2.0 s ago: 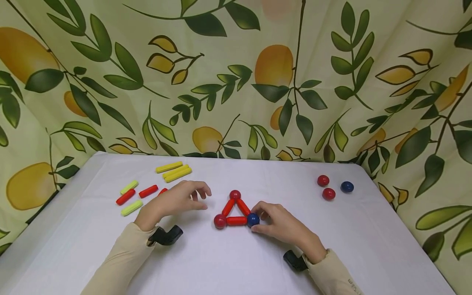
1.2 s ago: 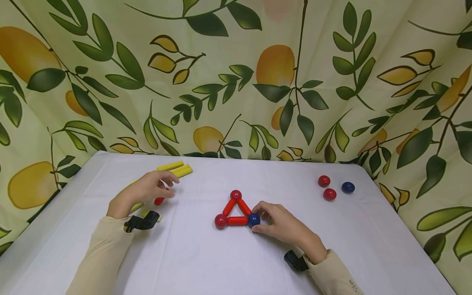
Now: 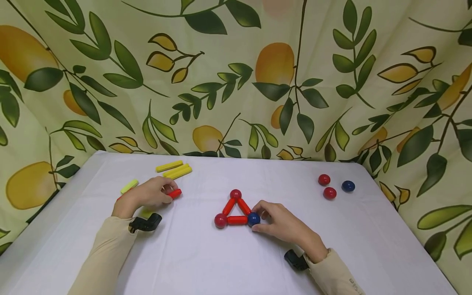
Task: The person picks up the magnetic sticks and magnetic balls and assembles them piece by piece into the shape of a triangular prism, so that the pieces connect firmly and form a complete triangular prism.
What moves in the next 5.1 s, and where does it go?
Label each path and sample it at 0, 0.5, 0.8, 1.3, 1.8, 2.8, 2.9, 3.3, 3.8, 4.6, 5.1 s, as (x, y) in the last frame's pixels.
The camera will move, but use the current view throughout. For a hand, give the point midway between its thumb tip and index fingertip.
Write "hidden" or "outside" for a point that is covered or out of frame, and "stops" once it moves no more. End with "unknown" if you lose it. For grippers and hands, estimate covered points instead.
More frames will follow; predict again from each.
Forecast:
short red magnetic stick: (173, 194) (199, 197) (211, 201) (221, 209) stops
short lime green magnetic stick: (147, 214) (147, 214) (147, 214) (147, 214) (147, 214) (147, 214) (147, 214) (147, 214) (147, 214) (150, 213) (158, 213)
left hand: (175, 199) (200, 201) (213, 206) (223, 213) (224, 216) (217, 204) (214, 202) (200, 202) (179, 203) (162, 220) (167, 219)

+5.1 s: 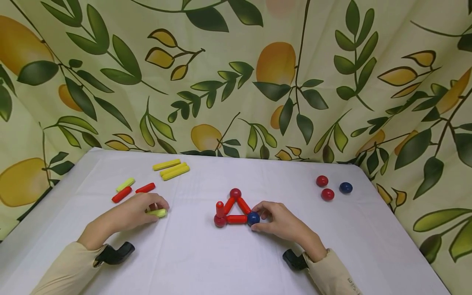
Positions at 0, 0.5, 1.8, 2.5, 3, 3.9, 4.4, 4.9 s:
short lime green magnetic stick: (157, 213) (179, 211) (222, 233) (252, 227) (254, 212) stops
left hand: (164, 218) (183, 214) (227, 236) (257, 231) (260, 214) (262, 210) (249, 198) (229, 209)

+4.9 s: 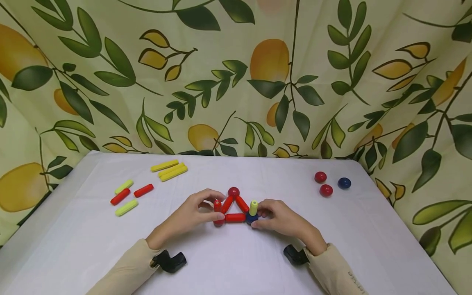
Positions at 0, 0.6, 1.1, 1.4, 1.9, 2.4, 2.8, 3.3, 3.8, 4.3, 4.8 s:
red magnetic ball: (325, 190) (325, 190) (325, 190) (325, 190) (325, 190) (324, 193) (316, 193) (308, 192) (301, 189) (293, 186) (279, 186)
left hand: (226, 208) (225, 222) stops
right hand: (255, 223) (265, 211) (294, 190) (304, 187) (318, 187) (320, 196) (314, 197) (306, 195) (300, 190) (292, 189) (280, 189)

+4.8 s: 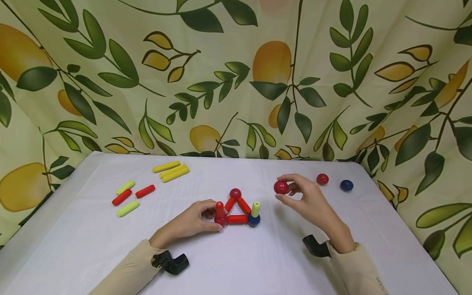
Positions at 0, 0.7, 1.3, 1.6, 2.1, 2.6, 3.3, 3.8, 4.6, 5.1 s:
red magnetic ball: (281, 188) (268, 192) (259, 197) stops
right hand: (282, 190) (267, 195) (258, 201) (257, 204) (260, 201) (277, 191) (299, 180) (314, 178) (334, 179) (337, 184)

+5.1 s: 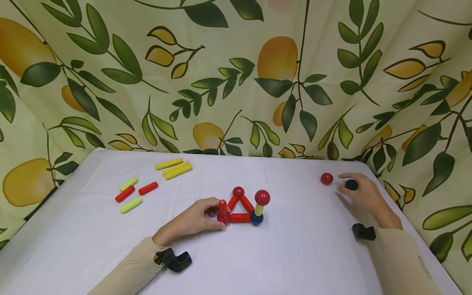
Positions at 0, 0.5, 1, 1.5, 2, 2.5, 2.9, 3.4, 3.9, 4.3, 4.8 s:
blue magnetic ball: (351, 184) (348, 188) (345, 184) (336, 178) (321, 173) (305, 169) (294, 168) (277, 170) (260, 173) (246, 181) (228, 191)
right hand: (342, 184) (348, 189) (345, 184) (336, 180) (322, 173) (307, 170) (295, 169) (278, 172) (260, 177) (245, 185) (227, 196)

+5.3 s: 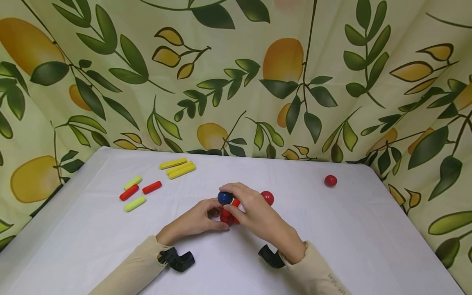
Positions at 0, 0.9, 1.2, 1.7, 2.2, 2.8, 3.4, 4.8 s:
left hand: (233, 221) (234, 221) (234, 221) (233, 221) (233, 217) (231, 215) (213, 201) (182, 179)
right hand: (224, 201) (246, 190) (254, 191) (262, 209) (262, 221) (259, 218) stops

